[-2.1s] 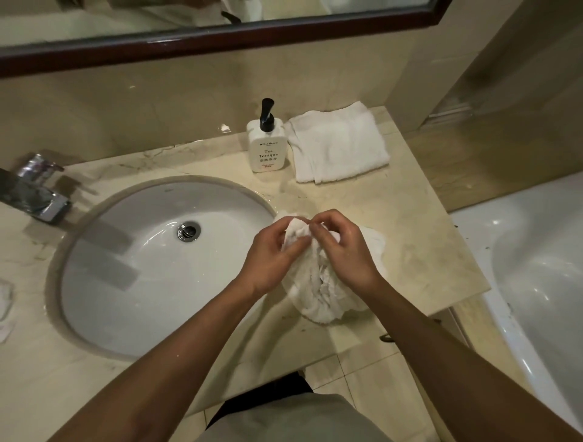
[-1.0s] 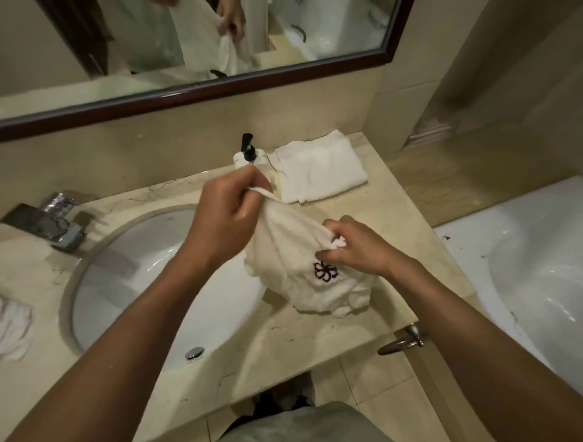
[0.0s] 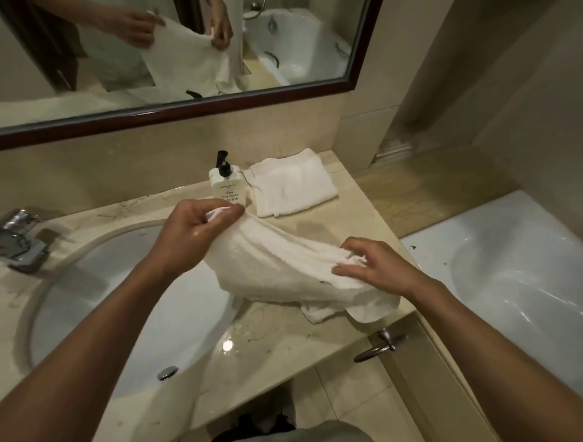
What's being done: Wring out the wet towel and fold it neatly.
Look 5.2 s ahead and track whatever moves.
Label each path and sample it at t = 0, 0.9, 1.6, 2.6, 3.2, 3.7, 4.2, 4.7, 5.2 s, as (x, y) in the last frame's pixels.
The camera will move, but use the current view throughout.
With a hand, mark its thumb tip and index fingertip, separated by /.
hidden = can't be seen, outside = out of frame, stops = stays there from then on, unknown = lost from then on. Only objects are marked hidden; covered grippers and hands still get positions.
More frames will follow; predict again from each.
white towel with purple flower: (296, 268) (302, 298) (301, 292) (299, 286) (279, 285) (285, 267) (298, 221) (291, 221) (294, 215)
left hand: (239, 205)/(250, 214) (295, 247)/(295, 266) (305, 262)/(309, 245) (299, 245)/(307, 256) (278, 231)/(292, 257) (279, 218)/(280, 226) (221, 188)/(210, 180) (207, 149)/(186, 167) (214, 138)/(204, 156)
right hand: (333, 268)/(340, 263) (303, 285)/(309, 265) (305, 263)/(304, 259) (322, 295)/(318, 283) (289, 274)/(291, 262) (331, 218)/(326, 214) (434, 157)/(431, 158) (407, 188)/(419, 174) (418, 157)/(423, 158)

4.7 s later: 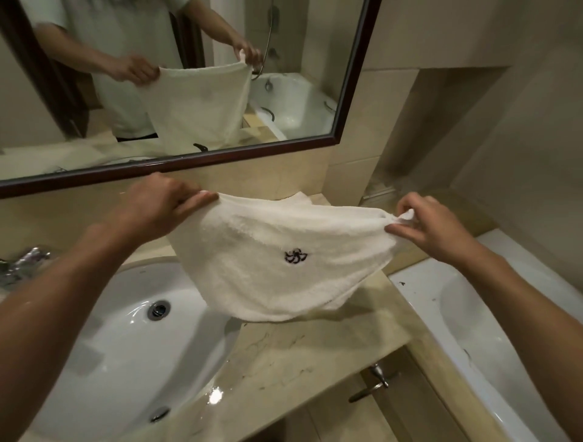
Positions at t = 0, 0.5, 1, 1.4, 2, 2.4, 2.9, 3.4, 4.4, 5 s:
white towel with purple flower: (284, 256) (287, 250) (299, 242) (290, 237) (276, 269) (257, 255) (239, 255) (250, 258) (265, 267) (289, 242)
left hand: (216, 196)/(196, 210) (221, 186)/(211, 200) (210, 203)/(210, 202) (204, 173)/(212, 171) (305, 209)/(300, 205) (278, 200)/(274, 198) (239, 195)/(239, 196) (240, 193)/(239, 194) (209, 239)/(210, 234) (191, 185)/(180, 176)
right hand: (383, 227)/(393, 216) (390, 201)/(393, 203) (406, 192)/(398, 192) (389, 190)/(382, 191) (291, 193)/(304, 191) (281, 299)/(274, 295) (297, 295)/(295, 295) (347, 289)/(349, 283) (374, 203)/(363, 204) (406, 181)/(393, 179)

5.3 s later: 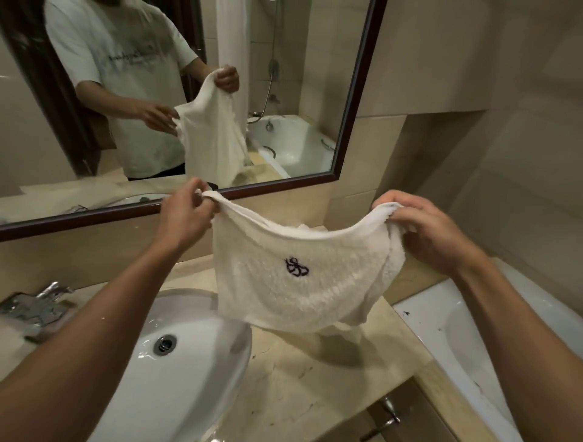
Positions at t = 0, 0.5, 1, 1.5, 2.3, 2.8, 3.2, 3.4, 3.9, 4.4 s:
white towel with purple flower: (302, 271) (284, 277) (276, 280) (293, 273) (309, 290) (298, 352) (292, 343) (291, 345) (290, 340) (297, 253)
left hand: (211, 199)/(214, 196) (288, 206)/(286, 193) (295, 218)/(295, 191) (241, 247)/(245, 250) (258, 281)/(268, 284) (253, 349)/(261, 353) (261, 316)/(259, 309) (256, 311)/(256, 316) (277, 326)/(266, 318) (275, 249)/(272, 244)
right hand: (385, 217)/(374, 219) (305, 205)/(290, 204) (298, 214)/(289, 209) (316, 214)/(306, 201) (353, 277)/(348, 274) (331, 342)/(328, 339) (311, 306)/(313, 305) (308, 309)/(316, 304) (308, 319)/(314, 321) (315, 230)/(314, 235)

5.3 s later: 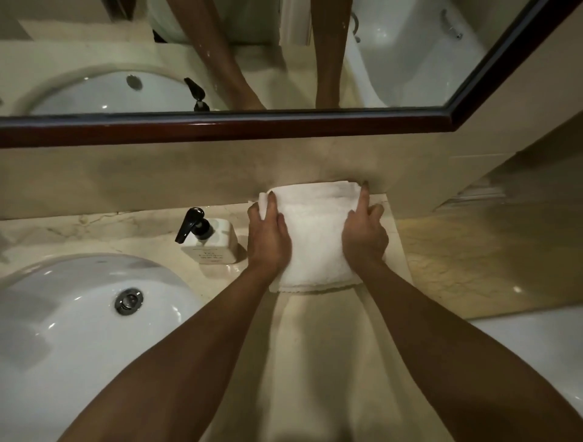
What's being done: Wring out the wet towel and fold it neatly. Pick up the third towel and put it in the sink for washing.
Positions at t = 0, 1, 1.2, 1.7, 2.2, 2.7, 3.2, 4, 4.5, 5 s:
white towel with purple flower: (315, 233) (329, 230) stops
white towel with red flower: hidden outside outside outside outside outside outside outside outside (89, 389)
left hand: (280, 213)/(269, 191) outside outside outside outside outside outside outside/(3, 425) outside (115, 321)/(140, 321)
right hand: (353, 214)/(369, 185) outside outside outside outside outside outside outside (44, 376)/(47, 371) (154, 302)/(158, 318)

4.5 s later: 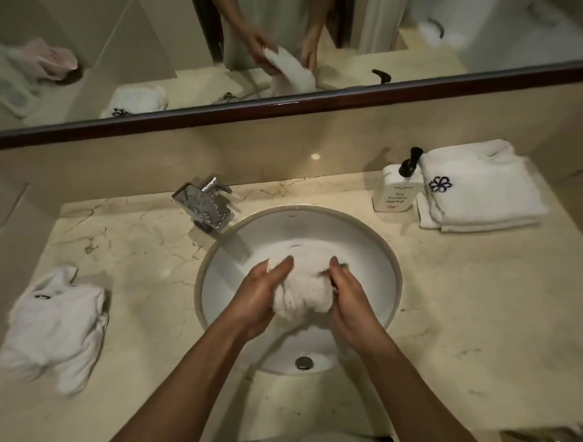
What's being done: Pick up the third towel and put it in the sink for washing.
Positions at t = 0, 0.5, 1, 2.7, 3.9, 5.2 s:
white towel with red flower: (303, 287) (365, 262) (389, 221) (305, 277) (230, 280) (236, 281)
left hand: (291, 262)/(305, 262) (368, 223)/(373, 231) (383, 185)/(399, 195) (260, 263)/(267, 253) (203, 282)/(221, 278) (227, 265)/(241, 272)
right hand: (327, 257)/(313, 264) (394, 211)/(395, 223) (411, 148)/(402, 141) (341, 278)/(341, 276) (263, 270)/(247, 271) (230, 277)/(222, 284)

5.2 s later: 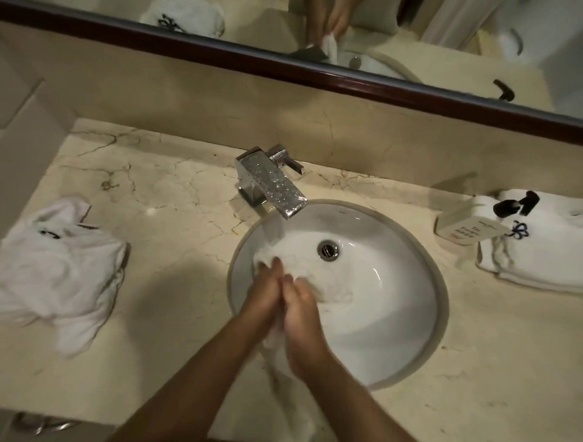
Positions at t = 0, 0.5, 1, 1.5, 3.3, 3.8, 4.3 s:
white towel with red flower: (296, 283) (305, 282) (302, 251) (306, 245) hidden (302, 297) (282, 283)
right hand: (286, 274)/(272, 277) (323, 237)/(318, 242) (290, 156)/(302, 183) (299, 144)/(312, 163) unknown

